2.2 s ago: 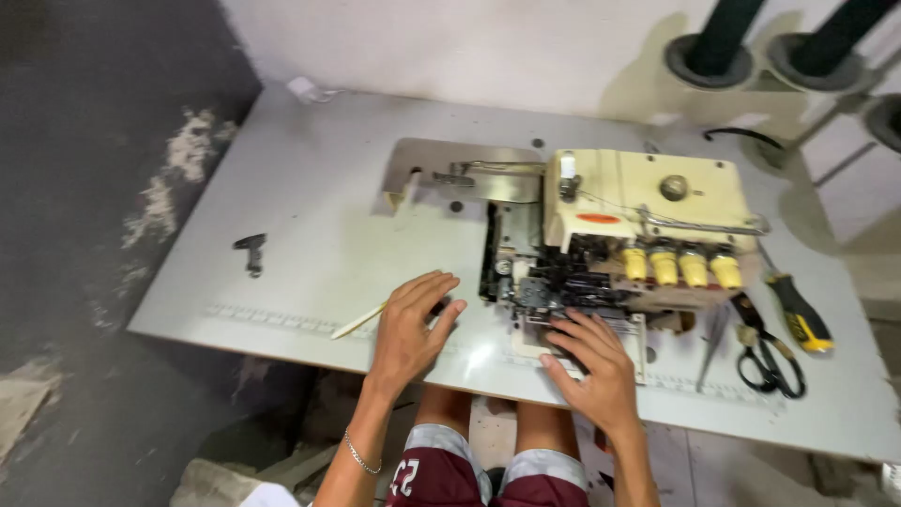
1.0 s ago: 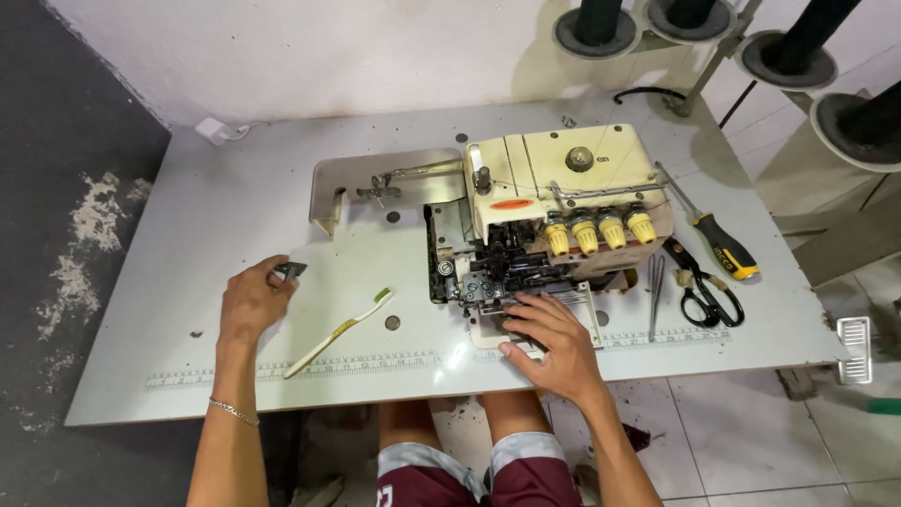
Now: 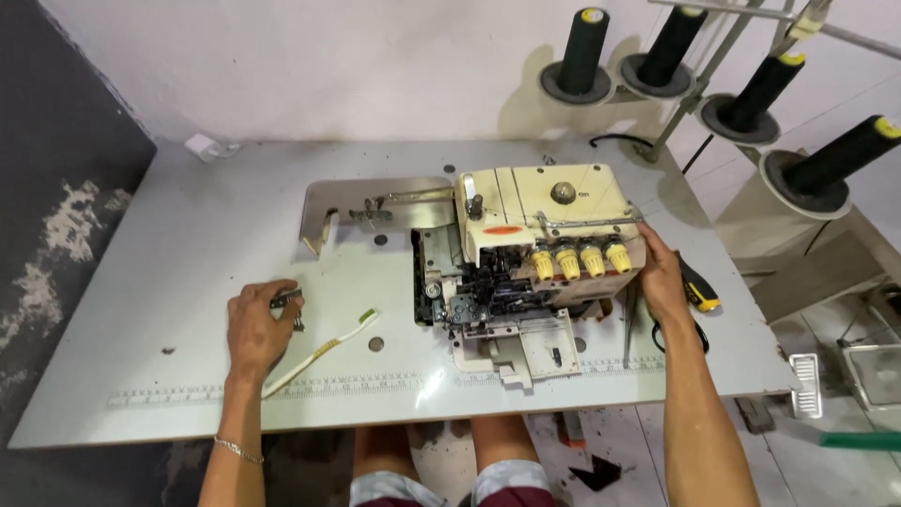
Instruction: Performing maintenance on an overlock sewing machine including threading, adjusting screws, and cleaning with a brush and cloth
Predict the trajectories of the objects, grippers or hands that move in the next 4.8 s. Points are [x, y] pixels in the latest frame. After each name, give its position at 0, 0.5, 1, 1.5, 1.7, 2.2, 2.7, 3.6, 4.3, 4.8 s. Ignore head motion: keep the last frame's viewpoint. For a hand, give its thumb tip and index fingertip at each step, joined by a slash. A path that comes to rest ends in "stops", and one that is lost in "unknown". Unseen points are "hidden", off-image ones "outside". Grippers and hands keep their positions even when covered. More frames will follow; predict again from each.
slotted metal needle plate: [289, 300] [287, 304] [290, 306] [288, 330] [280, 315] [277, 325] [362, 332] [446, 375] [475, 369] [461, 303]
left hand: [299, 303]/[292, 287] [300, 304]/[296, 289] [311, 324]/[300, 294] [298, 318]/[295, 298] [303, 328]/[283, 297] [307, 339]/[285, 313] [352, 321]/[370, 315] [477, 397]/[459, 337] [474, 387]/[474, 372] [449, 306]/[447, 295]
right hand: [638, 244]/[631, 224] [636, 234]/[623, 225] [629, 237]/[622, 220] [637, 241]/[634, 221] [633, 236]/[629, 219] [651, 251]/[655, 235] [483, 370]/[467, 343] [468, 357]/[464, 345] [470, 342]/[482, 343] [489, 359]/[493, 340]

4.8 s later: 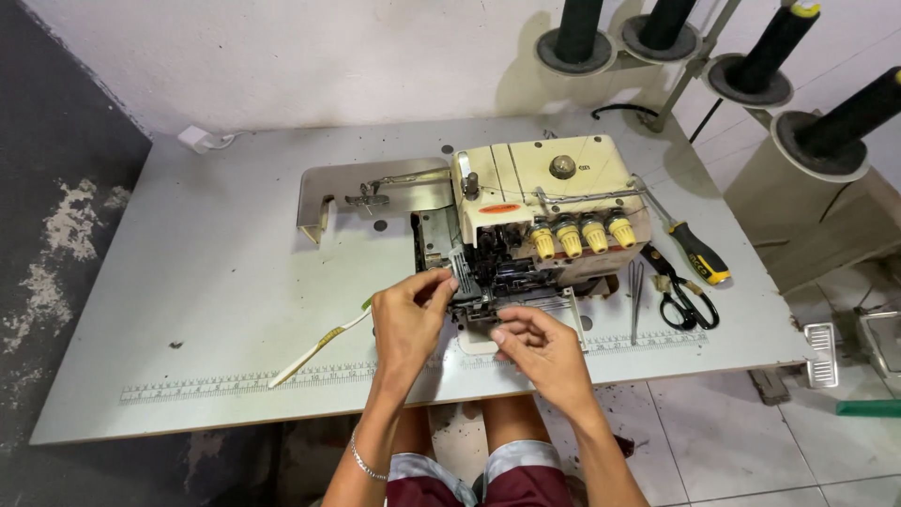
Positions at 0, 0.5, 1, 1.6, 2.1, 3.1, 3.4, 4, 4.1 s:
left hand: [451, 283]/[449, 272] [468, 273]/[471, 266] [469, 275]/[474, 269] [468, 298]/[468, 278] [471, 299]/[473, 284] [467, 296]/[471, 279] [466, 294]/[468, 280] [455, 293]/[467, 273] [459, 291]/[469, 268]
right hand: [494, 335]/[497, 316] [514, 333]/[512, 322] [486, 293]/[486, 275] [484, 289]/[484, 275] [486, 296]/[484, 282] [485, 290]/[484, 272] stops

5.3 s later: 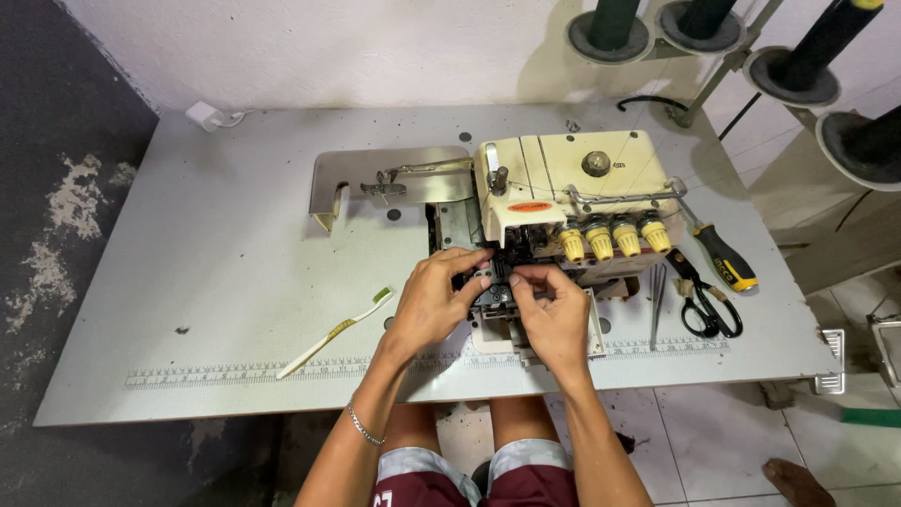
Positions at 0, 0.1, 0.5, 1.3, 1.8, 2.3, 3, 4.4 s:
small metal screw: [182, 330] [182, 330] [182, 330] [182, 330] [182, 330] [182, 330] hidden [452, 283]
left hand: [488, 279]/[490, 253] [485, 279]/[485, 251] [488, 287]/[484, 251] [477, 283]/[484, 263] [189, 328]/[168, 304] [178, 335]/[192, 329] [189, 335]/[194, 325] [446, 285]/[453, 273]
right hand: [516, 278]/[516, 268] [515, 277]/[515, 267] [519, 283]/[520, 274] [516, 281]/[515, 268] [539, 294]/[533, 292] [548, 311]/[541, 310] [529, 331]/[524, 326] [507, 279]/[493, 277]

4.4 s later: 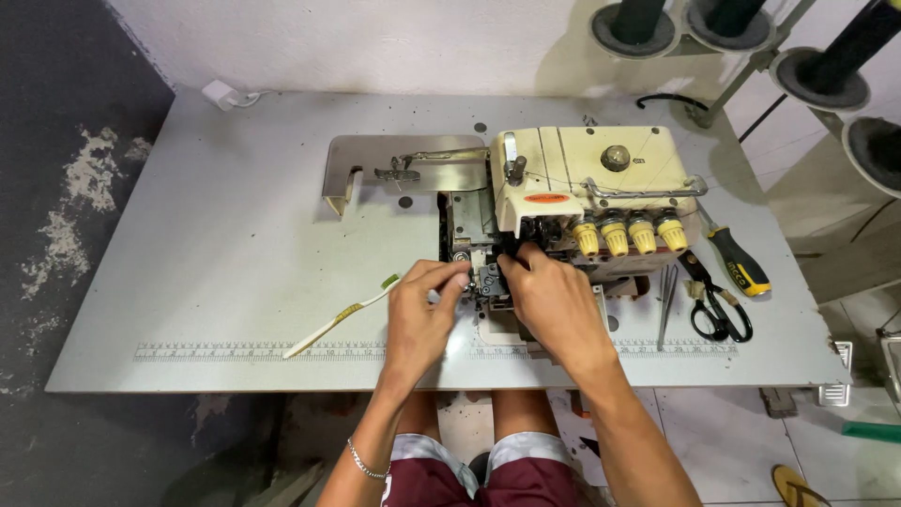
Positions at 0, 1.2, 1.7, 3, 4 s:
small metal screw: [466, 272] [492, 269] [487, 276] hidden hidden
black and yellow screwdriver: [731, 252] [731, 252] [731, 252] [733, 249] [786, 291]
left hand: [457, 275]/[464, 263] [485, 273]/[490, 262] [485, 273]/[492, 262] [433, 261]/[451, 248] [485, 268]/[505, 253]
right hand: [517, 272]/[504, 270] [503, 281]/[495, 271] [506, 269]/[506, 264] [742, 264]/[747, 257] [862, 322]/[871, 269]

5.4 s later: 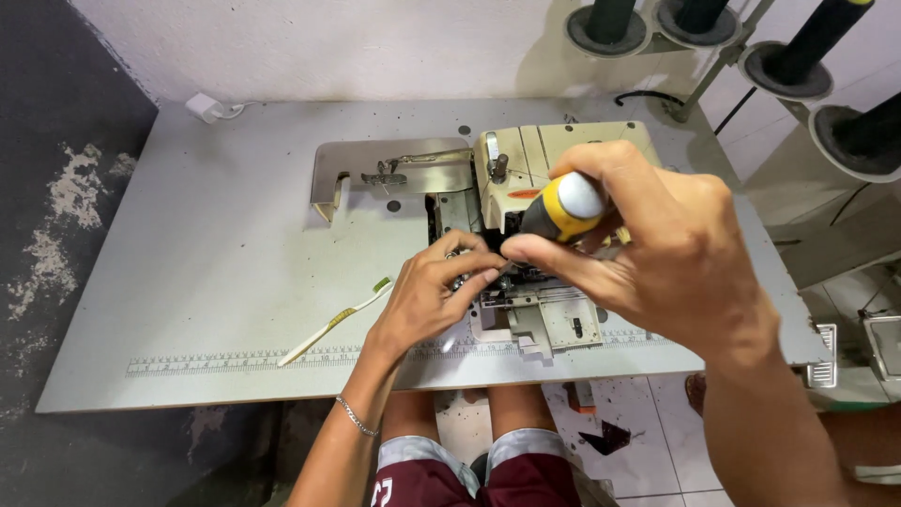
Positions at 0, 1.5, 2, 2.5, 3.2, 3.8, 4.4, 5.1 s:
black and yellow screwdriver: [553, 214] hidden hidden [636, 287] [550, 218] [543, 212] [529, 206] [534, 216]
left hand: [492, 273]/[501, 263] [449, 265]/[472, 235] [433, 261]/[452, 228] [449, 282]/[489, 258] [465, 284]/[496, 256] [485, 274]/[493, 257] [494, 266]/[497, 258] [500, 271]/[491, 265]

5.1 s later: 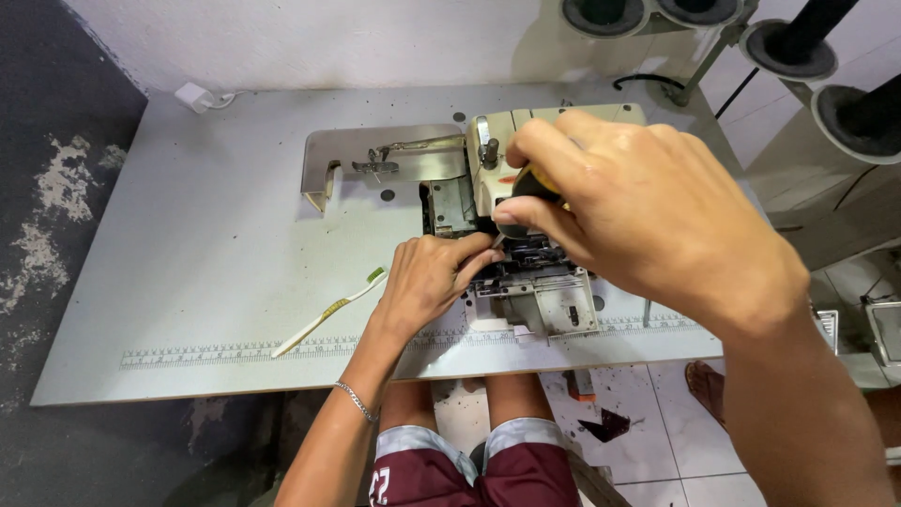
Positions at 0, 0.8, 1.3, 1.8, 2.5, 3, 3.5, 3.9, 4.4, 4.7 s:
black and yellow screwdriver: [525, 192] [521, 201] [516, 202] [512, 189] [507, 198] [513, 199] [527, 231] [518, 213] [531, 204] [529, 205]
left hand: [497, 255]/[488, 249] [474, 237]/[491, 239] [472, 239]/[491, 241] [488, 256]/[494, 237] [493, 246]/[496, 245] [495, 246]/[494, 246] [495, 249]/[503, 247] [494, 251]/[480, 265] [501, 247]/[508, 244] [501, 246]/[505, 244]
right hand: [497, 212]/[538, 165] [532, 214]/[522, 171] [533, 214]/[513, 179] [479, 213]/[550, 168] [506, 221]/[508, 157] [503, 181]/[539, 155] [515, 272]/[527, 198] [516, 248]/[520, 180] [477, 204]/[592, 186] [477, 212]/[591, 188]

